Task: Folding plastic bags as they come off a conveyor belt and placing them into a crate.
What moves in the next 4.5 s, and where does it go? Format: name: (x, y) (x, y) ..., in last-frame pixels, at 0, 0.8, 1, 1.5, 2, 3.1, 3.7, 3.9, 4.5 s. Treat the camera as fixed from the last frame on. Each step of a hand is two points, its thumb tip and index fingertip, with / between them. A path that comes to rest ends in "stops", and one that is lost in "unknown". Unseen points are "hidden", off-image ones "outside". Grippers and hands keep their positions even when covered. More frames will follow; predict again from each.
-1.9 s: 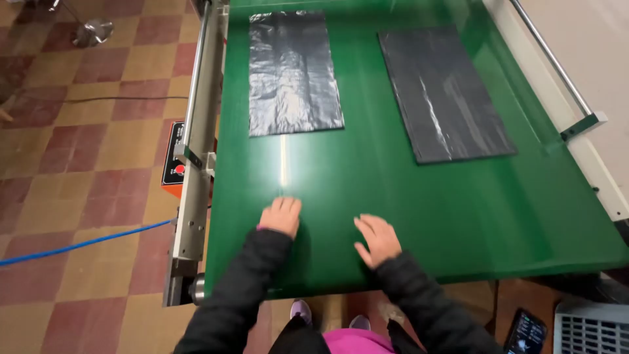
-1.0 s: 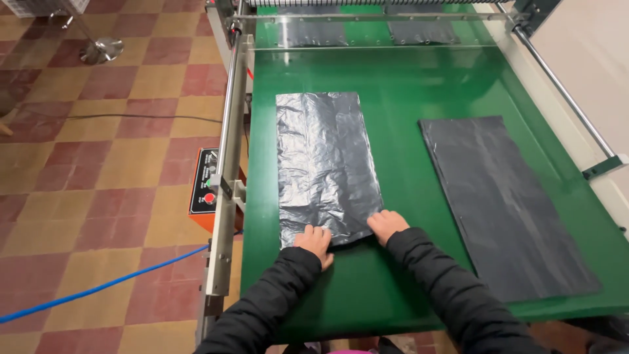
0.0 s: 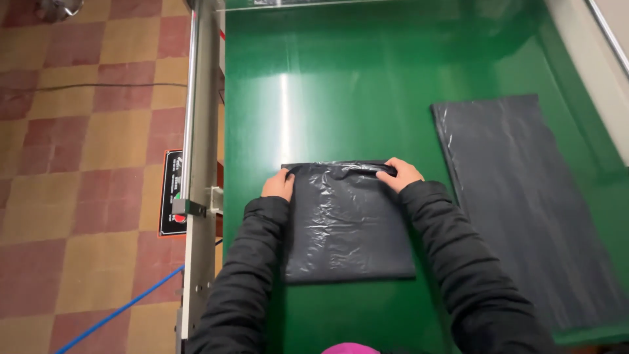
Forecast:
shiny black plastic bag: (348, 222) (338, 240) (336, 248) (343, 264) (332, 254) (347, 259) stops
dark grey plastic bag: (526, 208) (526, 208) (526, 208) (526, 208) (526, 208) (526, 208) (490, 223) (487, 228) (454, 223)
left hand: (293, 173)/(288, 171) (257, 210)/(294, 213) (273, 218)/(287, 216) (331, 253)/(332, 228) (288, 280)/(291, 257) (444, 318)/(448, 304) (501, 318)/(497, 309) (502, 283)/(497, 274) (419, 184)/(413, 179)
right hand: (379, 175)/(385, 167) (391, 241)/(387, 235) (383, 277)/(377, 272) (312, 255)/(324, 228) (340, 269)/(347, 242) (484, 328)/(495, 313) (576, 341)/(573, 318) (612, 297)/(600, 280) (489, 172)/(491, 158)

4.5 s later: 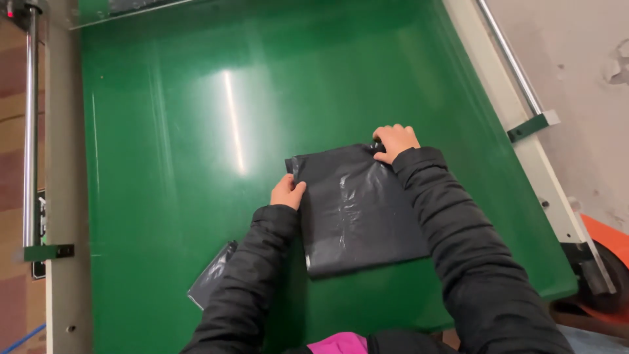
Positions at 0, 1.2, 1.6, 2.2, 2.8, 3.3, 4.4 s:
shiny black plastic bag: (213, 278) (213, 278) (213, 278) (213, 278) (211, 254) (261, 309) (314, 301)
dark grey plastic bag: (362, 209) (356, 224) (366, 232) (385, 243) (293, 256) (263, 330) (316, 312)
left hand: (305, 182)/(301, 177) (348, 257)/(330, 218) (329, 284)/(326, 269) (366, 233)/(351, 229) (259, 273)/(251, 255) (219, 336)/(214, 323) (279, 322)/(264, 296)
right hand: (375, 155)/(376, 140) (361, 230)/(375, 199) (349, 290)/(344, 255) (402, 258)/(386, 250) (302, 255)/(310, 228) (275, 327)/(286, 304) (339, 334)/(345, 301)

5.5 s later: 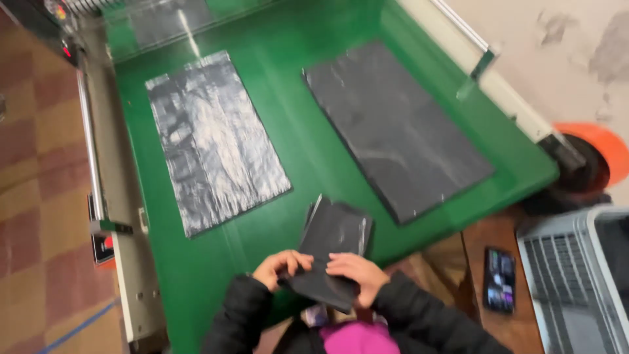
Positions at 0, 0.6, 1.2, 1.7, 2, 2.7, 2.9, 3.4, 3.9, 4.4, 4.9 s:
shiny black plastic bag: (331, 252) (339, 234) (343, 237) (349, 233) (483, 203) hidden hidden hidden hidden hidden hidden
dark grey plastic bag: (331, 252) (342, 231) (346, 232) (367, 235) (493, 204) hidden hidden hidden hidden hidden hidden
shiny crinkled black plastic bag: (214, 143) (214, 143) (214, 143) (214, 143) (214, 143) (194, 155) (192, 165) (178, 169) (216, 205) (247, 179) (244, 186)
left hand: (286, 285)/(289, 272) (317, 237)/(310, 234) (326, 230)/(314, 228) (341, 225)/(334, 214) (384, 238)/(380, 218) (229, 223)/(227, 210) (236, 223)/(235, 217) (235, 233)/(225, 221) (197, 248)/(199, 237) (199, 163)/(193, 160) (175, 198)/(161, 193)
right hand: (347, 298)/(331, 267) (360, 252)/(364, 243) (362, 250)/(372, 241) (385, 240)/(405, 196) (527, 211)/(541, 219) (371, 218)/(372, 197) (286, 223)/(270, 203) (263, 196)/(259, 195) (313, 192)/(302, 188) (273, 121)/(270, 119) (263, 138)/(263, 122)

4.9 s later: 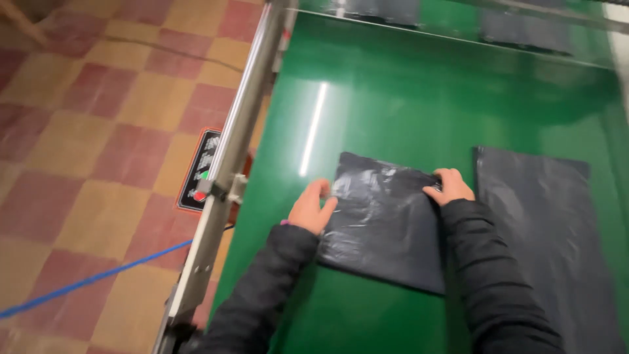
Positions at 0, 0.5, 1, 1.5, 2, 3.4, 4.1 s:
shiny crinkled black plastic bag: (383, 221) (385, 226) (383, 230) (396, 227) (383, 230) (370, 272) (385, 270)
dark grey plastic bag: (545, 246) (545, 246) (545, 246) (545, 246) (545, 246) (545, 246) (542, 263)
left hand: (333, 197)/(322, 183) (224, 228)/(202, 204) (299, 234)/(292, 219) (367, 203)/(372, 206) (327, 181)/(339, 188) (346, 251)/(331, 239) (485, 268)/(471, 253)
right hand: (426, 187)/(436, 172) (425, 193)/(436, 178) (432, 198)/(438, 188) (440, 200)/(444, 191) (432, 252)/(429, 245) (423, 317)/(424, 310) (485, 238)/(490, 237)

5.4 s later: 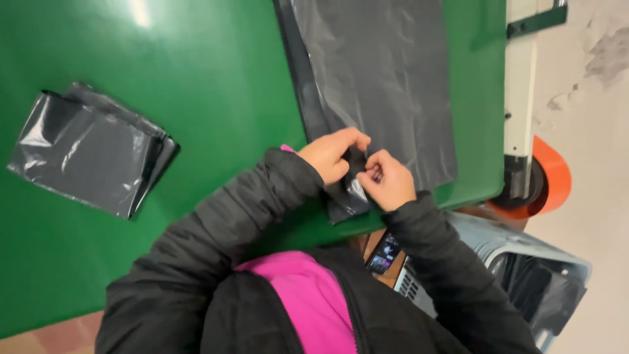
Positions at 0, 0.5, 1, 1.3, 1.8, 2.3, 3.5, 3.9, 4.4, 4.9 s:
shiny crinkled black plastic bag: (93, 149) (116, 146) (119, 184) stops
dark grey plastic bag: (378, 93) (396, 117) (397, 124) (409, 124) (404, 92) (450, 79) (239, 99) (216, 61) stops
dark grey plastic bag: hidden hidden hidden hidden hidden (401, 129) (401, 129) (351, 87) (347, 81) (343, 72)
left hand: (342, 161)/(364, 143) (191, 140)/(196, 118) (315, 201)/(323, 161) (369, 187)/(373, 176) (369, 201)/(371, 172) (424, 32)/(414, 16) (121, 35)/(98, 16) (355, 144)/(358, 122) (407, 159)/(394, 158) (392, 112)/(382, 115)
right hand: (356, 182)/(371, 171) (354, 218)/(356, 208) (393, 188)/(393, 185) (397, 216)/(410, 192) (449, 179)/(469, 171) (407, 205)/(412, 192) (322, 211)/(327, 191) (443, 190)/(458, 185) (443, 196)/(448, 197) (404, 218)/(426, 198)

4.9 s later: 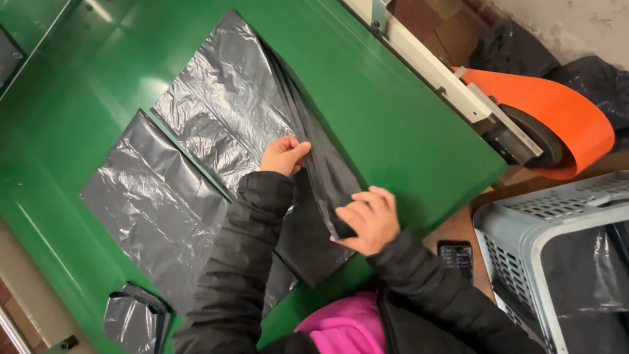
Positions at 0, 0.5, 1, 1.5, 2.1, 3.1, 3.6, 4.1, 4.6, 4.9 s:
dark grey plastic bag: (260, 143) (274, 138) (274, 142) (275, 144) (274, 147) (277, 148) (277, 147) (276, 146) (303, 143) (249, 184)
left hand: (307, 144)/(300, 153) (285, 155)/(281, 159) (313, 177)/(316, 167) (310, 176)/(313, 163) (302, 184)/(303, 168) (313, 213)/(309, 186) (310, 212)/(307, 187) (309, 210)/(304, 185) (285, 102)/(278, 100) (174, 159)/(169, 140)
right hand: (334, 237)/(339, 210) (330, 243)/(338, 206) (328, 225)/(327, 185) (323, 229)/(320, 202) (340, 216)/(335, 196) (344, 189)/(342, 169) (322, 195)/(311, 162) (306, 238)/(306, 198) (305, 235)/(289, 217) (250, 291)/(226, 278)

